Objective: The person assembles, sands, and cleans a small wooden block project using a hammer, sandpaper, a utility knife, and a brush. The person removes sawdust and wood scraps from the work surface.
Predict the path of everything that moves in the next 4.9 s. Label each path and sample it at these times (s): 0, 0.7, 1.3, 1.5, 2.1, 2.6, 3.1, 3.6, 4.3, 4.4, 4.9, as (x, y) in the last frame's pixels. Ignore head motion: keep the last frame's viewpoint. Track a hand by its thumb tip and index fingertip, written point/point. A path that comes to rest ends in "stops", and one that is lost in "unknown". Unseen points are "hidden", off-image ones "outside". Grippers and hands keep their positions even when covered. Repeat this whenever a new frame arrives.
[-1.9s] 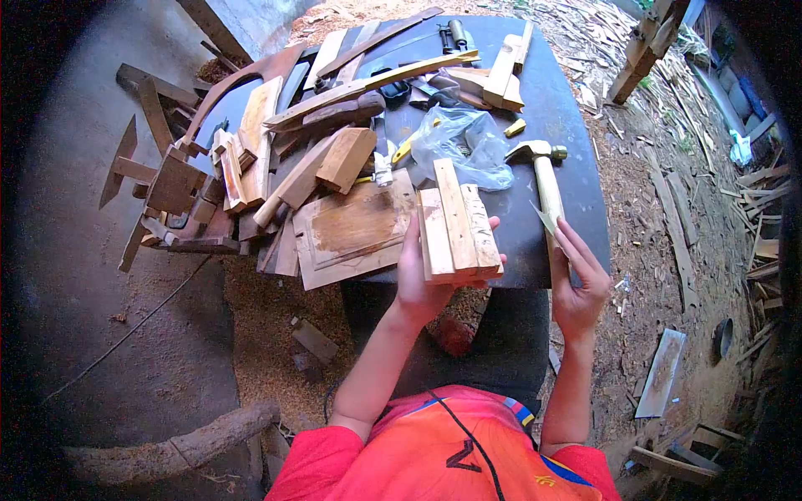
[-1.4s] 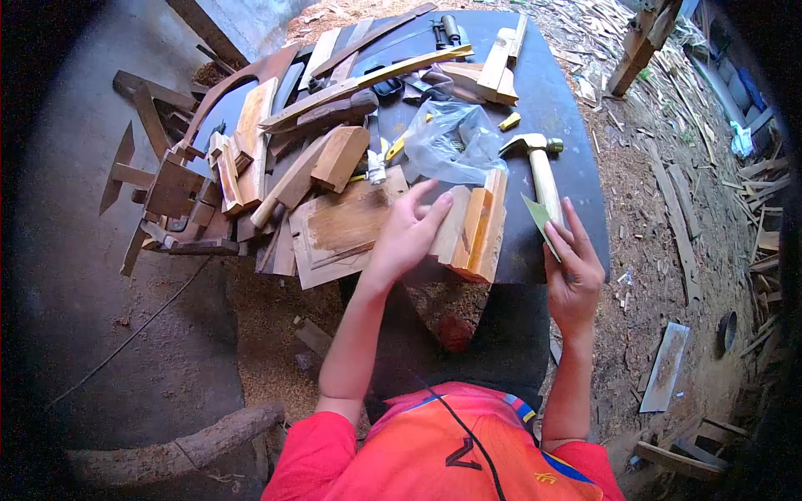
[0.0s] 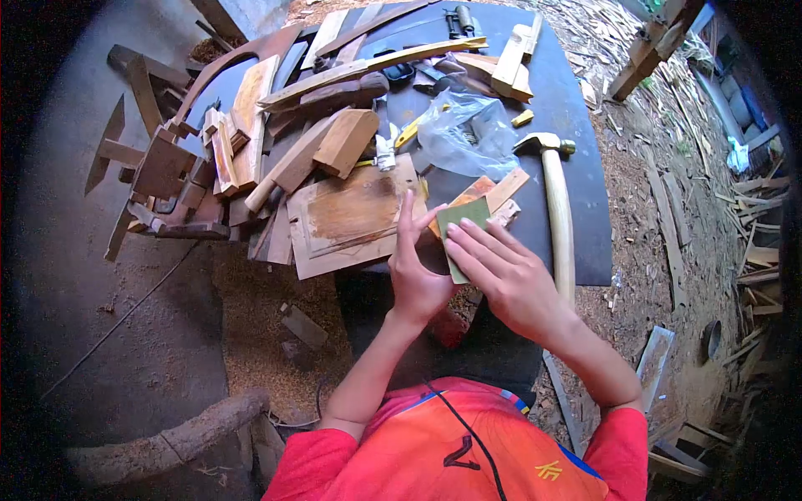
layered wooden block assembly: (482, 209) (470, 214) (478, 207) (480, 207) (469, 220) (480, 207) (476, 208) (481, 203) (461, 215) (464, 211) (474, 207)
green-backed sandpaper piece: (462, 233) (484, 216) (460, 227) (448, 236) (480, 212) (454, 235) (448, 247) (451, 225) (478, 228) (470, 234) (457, 241)
right hand: (482, 272)/(454, 244) (495, 251)/(464, 225) (481, 258)/(453, 228) (480, 255)/(448, 229) (496, 235)/(476, 205) (480, 259)/(448, 231) (464, 283)/(437, 253) (459, 263)/(437, 233) (481, 264)/(458, 234) (490, 259)/(460, 234) (483, 264)/(448, 245)

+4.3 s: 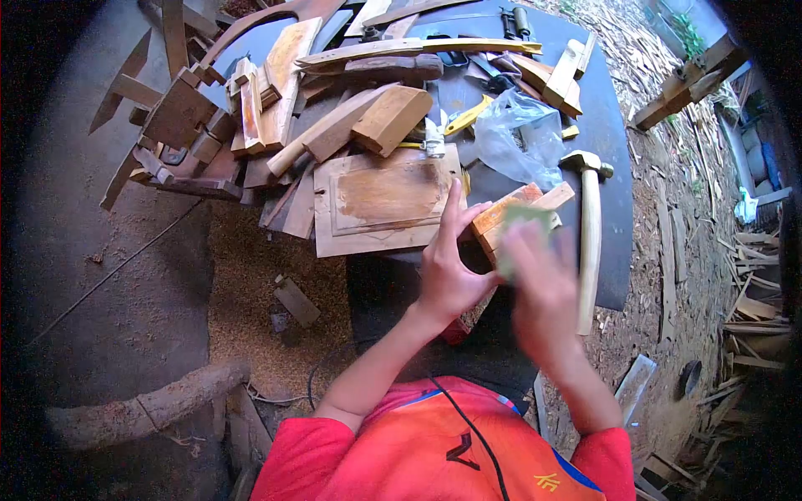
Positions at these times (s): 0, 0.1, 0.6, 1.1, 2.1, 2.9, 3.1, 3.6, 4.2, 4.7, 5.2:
layered wooden block assembly: (509, 219) (513, 216) (522, 214) (517, 215) (520, 215) (528, 211) (533, 209) (516, 212) (517, 219) stops
green-backed sandpaper piece: (524, 235) (515, 240) (501, 245) (488, 248) (492, 251) (499, 231) (498, 233) (522, 231) (559, 196) stops
right hand: (519, 272)/(504, 238) (529, 269)/(506, 239) (522, 272)/(493, 247) (510, 269)/(487, 239) (505, 287)/(479, 258) (516, 261)/(502, 228) (506, 269)/(491, 237) (531, 267)/(516, 236) (559, 232)/(546, 197) (550, 228)/(541, 191) (555, 234)/(544, 196)

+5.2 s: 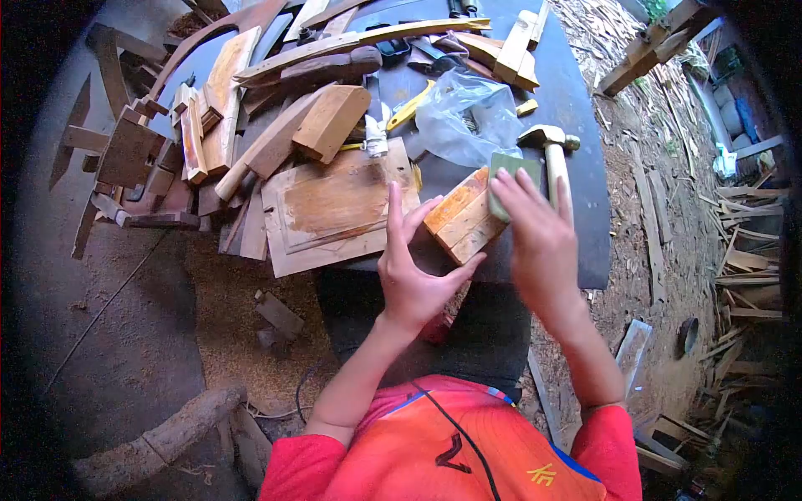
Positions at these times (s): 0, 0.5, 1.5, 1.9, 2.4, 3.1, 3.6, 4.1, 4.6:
layered wooden block assembly: (471, 217) (470, 216) (468, 219) (513, 223) (507, 228) (504, 227) (504, 227) (501, 223) (511, 217)
green-backed sandpaper piece: (514, 183) (518, 175) (510, 193) (554, 205) (517, 220) (533, 190) (541, 190) (545, 209) (536, 241)
left hand: (474, 249)/(390, 181) (477, 253)/(390, 180) (480, 261)/(416, 185) (517, 296)/(515, 241) (515, 265)/(470, 185) (511, 253)/(491, 209) stops
right hand: (518, 222)/(500, 181) (516, 213)/(502, 177) (519, 231)/(493, 199) (553, 245)/(539, 209) (535, 256)/(501, 230) (538, 230)/(524, 193) (540, 229)/(530, 191) (543, 247)/(526, 213) (536, 279)/(517, 244)

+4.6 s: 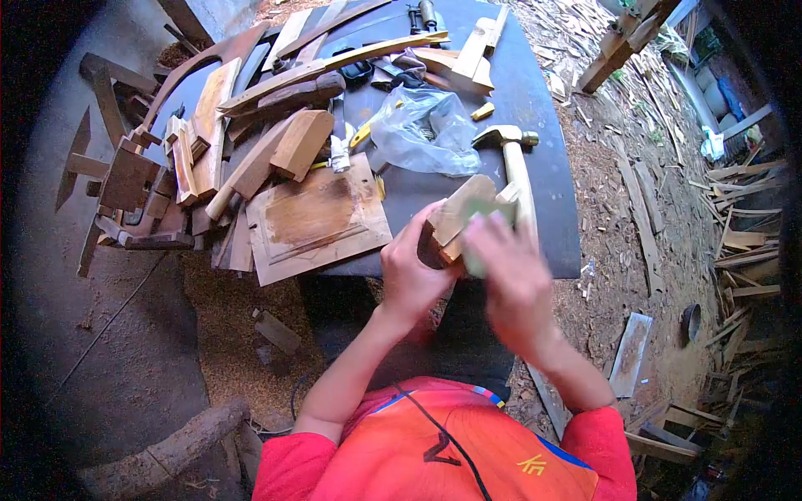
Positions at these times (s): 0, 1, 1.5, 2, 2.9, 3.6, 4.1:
layered wooden block assembly: (464, 213) (467, 219) (449, 205) (449, 213) (424, 227) (430, 227) (429, 219)
green-backed sandpaper piece: (486, 232) (462, 212) (503, 215) (439, 237) (452, 210) (467, 201) (452, 232)
left hand: (467, 252)/(442, 202) (461, 254)/(440, 211) (429, 239)/(448, 206) (451, 255)/(385, 185) (458, 257)/(360, 186) stops
right hand: (492, 269)/(465, 236) (470, 247)/(441, 220) (512, 250)/(499, 215) (459, 269)/(431, 239) (468, 243)/(446, 209) (485, 232)/(464, 201) (472, 266)/(448, 237)

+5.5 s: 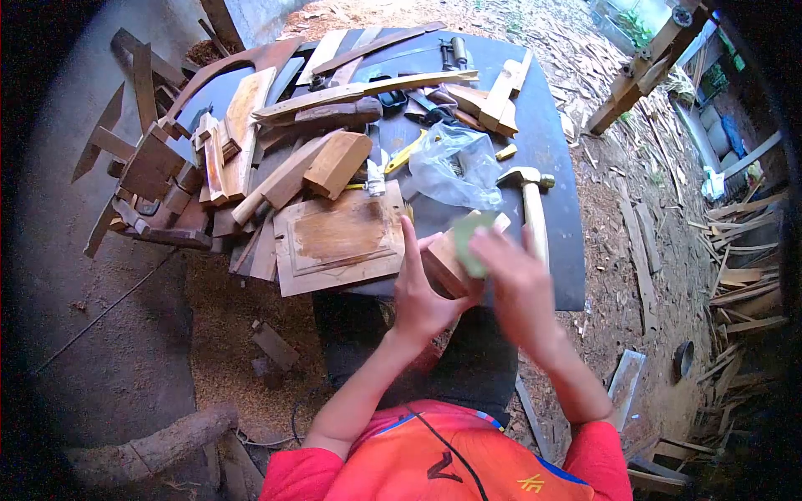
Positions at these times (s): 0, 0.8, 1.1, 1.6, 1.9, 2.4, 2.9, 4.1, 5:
layered wooden block assembly: (454, 254) (465, 255) (465, 252) (457, 249) (458, 246) (459, 252) (459, 253) (455, 255) (472, 244)
green-backed sandpaper piece: (475, 239) (508, 246) (509, 251) (483, 254) (473, 265) (490, 247) (494, 242) (468, 240) (461, 265)
right hand: (493, 273)/(475, 244) (521, 276)/(505, 249) (509, 280)/(516, 265) (487, 291)/(469, 264) (471, 297)/(468, 266) (493, 279)/(475, 250) (482, 274)/(483, 232) (466, 265)/(463, 235) (458, 292)/(451, 271)

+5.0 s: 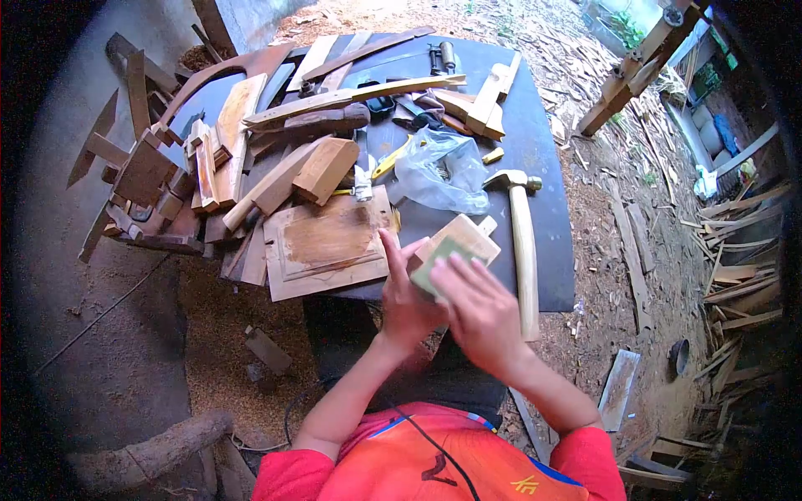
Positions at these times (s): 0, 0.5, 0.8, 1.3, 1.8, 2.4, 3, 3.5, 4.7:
layered wooden block assembly: (457, 247) (456, 248) (457, 245) (459, 246) (448, 256) (454, 259) (482, 259) (473, 250) (458, 262)
green-backed sandpaper piece: (446, 268) (452, 279) (444, 264) (440, 252) (475, 265) (498, 250) (556, 282) (482, 261) (500, 238)
left hand: (465, 291)/(377, 230) (468, 288)/(377, 228) (467, 292)/(366, 233) (464, 289)/(360, 240) (465, 291)/(369, 236) (467, 294)/(390, 224) (477, 313)/(482, 276) (472, 289)/(423, 213) (472, 287)/(411, 214)
right hand: (444, 295)/(437, 274) (447, 309)/(441, 287) (447, 290)/(441, 267) (441, 279)/(435, 259) (472, 295)/(467, 271) (499, 267)/(493, 251) (570, 297)/(545, 301) (467, 294)/(464, 260) (483, 262)/(476, 237)

